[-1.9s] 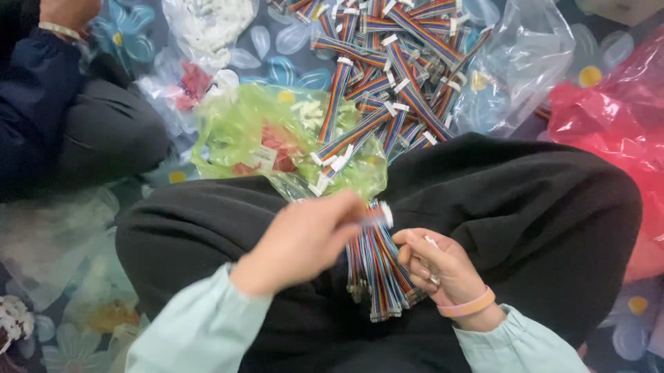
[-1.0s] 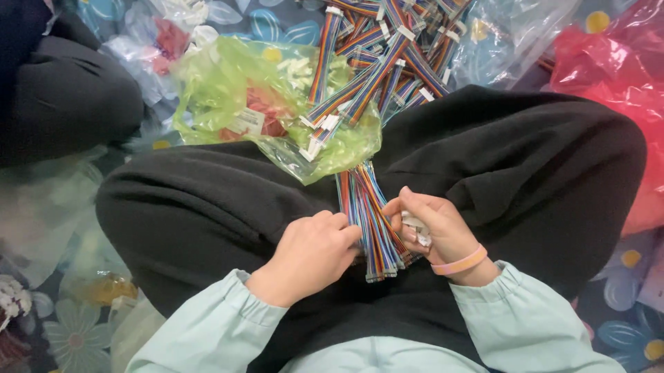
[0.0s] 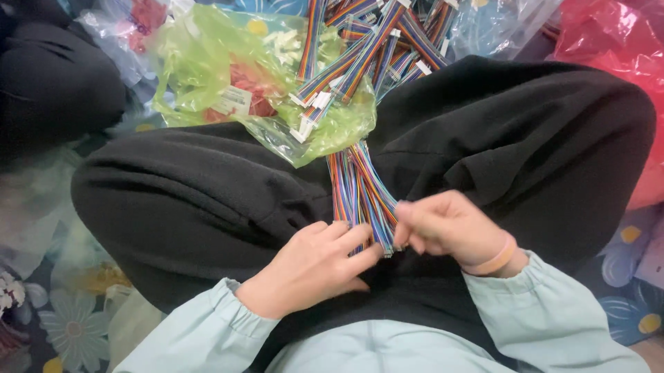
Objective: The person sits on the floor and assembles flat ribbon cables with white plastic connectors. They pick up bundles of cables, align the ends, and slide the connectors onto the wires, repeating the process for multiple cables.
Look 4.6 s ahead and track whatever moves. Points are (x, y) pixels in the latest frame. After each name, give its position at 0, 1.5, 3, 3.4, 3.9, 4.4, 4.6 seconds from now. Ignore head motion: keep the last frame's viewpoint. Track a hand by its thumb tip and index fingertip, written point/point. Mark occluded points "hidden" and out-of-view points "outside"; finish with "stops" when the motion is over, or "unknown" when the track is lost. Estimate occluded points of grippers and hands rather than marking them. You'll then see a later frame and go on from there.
rainbow ribbon cable: (353, 202) (348, 168) (349, 249) (348, 248) (347, 246) (335, 221) (326, 228)
handful of white plastic connectors: hidden (411, 238) (428, 203) (423, 202) (417, 201) (412, 200) (406, 205)
left hand: (361, 284)/(379, 246) (378, 226)/(390, 215) (372, 215)/(379, 228) (371, 219)/(376, 227) (372, 218)/(372, 229) (353, 190)/(367, 186) (359, 198)/(374, 194)
right hand: (404, 208)/(401, 244) (383, 240)/(373, 239) (394, 202)/(371, 194) (392, 184)/(368, 199) (388, 191)/(370, 198) (418, 170)/(378, 149) (401, 182)/(379, 157)

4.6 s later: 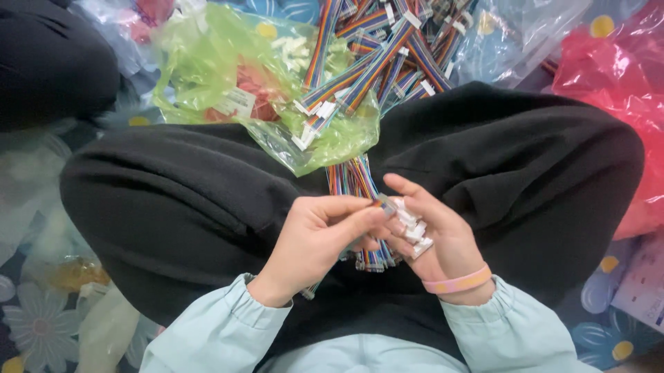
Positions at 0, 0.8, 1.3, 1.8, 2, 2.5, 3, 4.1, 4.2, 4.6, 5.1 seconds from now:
rainbow ribbon cable: (337, 243) (335, 257) (332, 267) (328, 259) (328, 259) (326, 257) (324, 257) (319, 251) (317, 246) (321, 240) (319, 245)
handful of white plastic connectors: (413, 228) (417, 263) (423, 263) (430, 263) (429, 262) (430, 259) (426, 247) (417, 248) stops
left hand: (373, 218)/(386, 215) (375, 242)/(388, 244) (380, 254)/(385, 266) (376, 251)/(375, 265) (373, 251)/(371, 265) (374, 250)/(370, 264) (372, 253)/(366, 266) (358, 251)/(364, 267) (367, 249)/(369, 260) (370, 243)/(361, 259) (359, 239)/(357, 262)
right hand: (411, 205)/(390, 178) (395, 244)/(378, 237) (403, 239)/(388, 235) (403, 241)/(390, 235) (403, 241)/(387, 236) (401, 245)/(388, 238) (399, 248)/(392, 242) (381, 248)/(380, 241) (381, 240)/(382, 234) (381, 231)/(379, 227) (387, 242)/(384, 237)

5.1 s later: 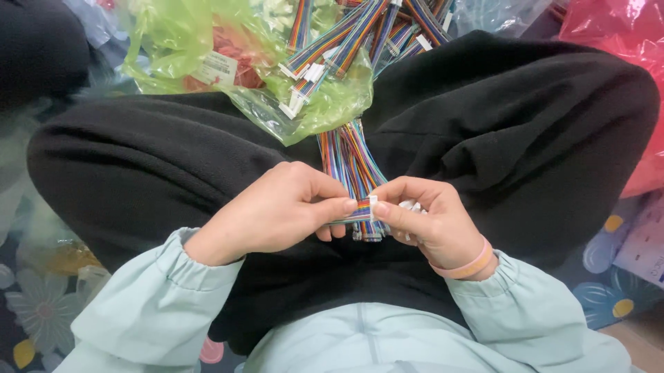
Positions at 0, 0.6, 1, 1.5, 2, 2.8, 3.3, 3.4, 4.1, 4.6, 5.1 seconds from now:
rainbow ribbon cable: (309, 220) (346, 36) (340, 22) stops
rainbow ribbon cable: hidden hidden (362, 166) (367, 170) (374, 137) (351, 163) (347, 204) (345, 212) (351, 221) (352, 225) (352, 227)
handful of white plastic connectors: (411, 210) (449, 211) hidden hidden hidden hidden hidden hidden hidden hidden (412, 202)
white plastic connector: (373, 207) hidden hidden hidden hidden hidden outside stops
left hand: (347, 208)/(347, 232) (356, 64)/(365, 21) (388, 195)/(389, 187) (404, 208)/(437, 170) (387, 210)/(410, 200) (360, 156)/(370, 161) (341, 161)/(357, 151) (358, 176)/(373, 168) (377, 192)/(383, 193) (373, 190)/(385, 187) (377, 194)/(385, 197)
right hand: (378, 209)/(375, 204) (427, 168)/(414, 173) (435, 170)/(420, 171) (415, 216)/(405, 228) (400, 218)/(386, 224) (381, 222)/(382, 232) (382, 245)/(372, 249) (402, 183)/(386, 186) (392, 172)/(381, 168) (395, 167)/(378, 166) (395, 165)/(364, 169)

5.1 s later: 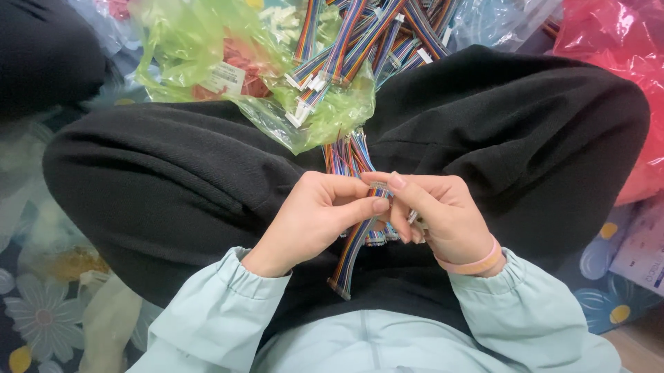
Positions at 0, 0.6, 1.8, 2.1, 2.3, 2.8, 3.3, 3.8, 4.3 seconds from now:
rainbow ribbon cable: (354, 240) (349, 223) (346, 227) (346, 225) (345, 226) (336, 236) (332, 234) stops
handful of white plastic connectors: (414, 218) hidden (423, 240) (416, 231) (408, 235) (427, 228) (437, 234) stops
white plastic connector: hidden hidden hidden hidden (385, 193) (400, 204) (398, 213) stops
left hand: (379, 208)/(387, 211) (383, 190)/(396, 191) (390, 217)/(399, 217) (386, 213)/(396, 212) (390, 213)/(400, 211) (377, 233)/(381, 237) (376, 230)/(377, 236) stops
right hand: (398, 181)/(367, 183) (396, 171)/(382, 167) (402, 189)/(381, 181) (401, 189)/(373, 186) (394, 200)/(363, 186) (412, 207)/(395, 203) (407, 222)/(393, 207) stops

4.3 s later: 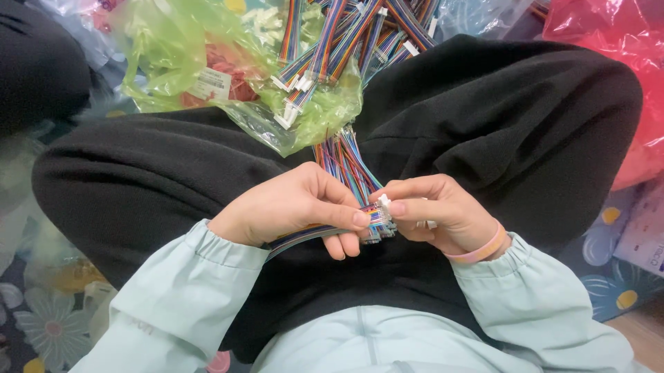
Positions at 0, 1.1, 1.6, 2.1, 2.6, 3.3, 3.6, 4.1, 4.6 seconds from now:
handful of white plastic connectors: (427, 224) (424, 225) (423, 226) (425, 226) (425, 222) (421, 205) (416, 201) stops
left hand: (362, 225)/(363, 233) (362, 227)/(359, 232) (365, 223)/(365, 229) (361, 222)/(360, 231) (361, 223)/(359, 232) (359, 221)/(359, 227) (359, 219)/(357, 226) stops
right hand: (397, 214)/(381, 203) (394, 212)/(379, 199) (393, 210)/(378, 197) (392, 212)/(375, 199) (391, 213)/(380, 199) (391, 215)/(378, 201) (388, 210)/(377, 199) stops

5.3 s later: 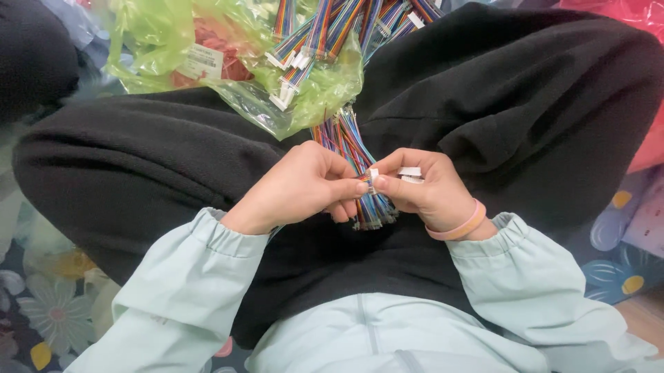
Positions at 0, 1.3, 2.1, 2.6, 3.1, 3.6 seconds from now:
rainbow ribbon cable: (313, 203) (313, 195) (314, 195) (318, 189) (320, 182) (319, 181)
handful of white plastic connectors: (411, 175) (415, 172) (414, 167) (431, 161) stops
white plastic connector: (373, 180) (379, 176) (381, 170) (393, 163) stops
left hand: (358, 191)/(357, 204) (366, 184)/(357, 199) (364, 189)/(363, 172) (378, 181)/(378, 167) (379, 183)/(376, 165) (375, 172)/(373, 158)
right hand: (379, 181)/(375, 175) (384, 177)/(379, 168) (387, 169)/(381, 166) (402, 164)/(395, 159) (405, 158)/(397, 154) (404, 156)/(396, 152)

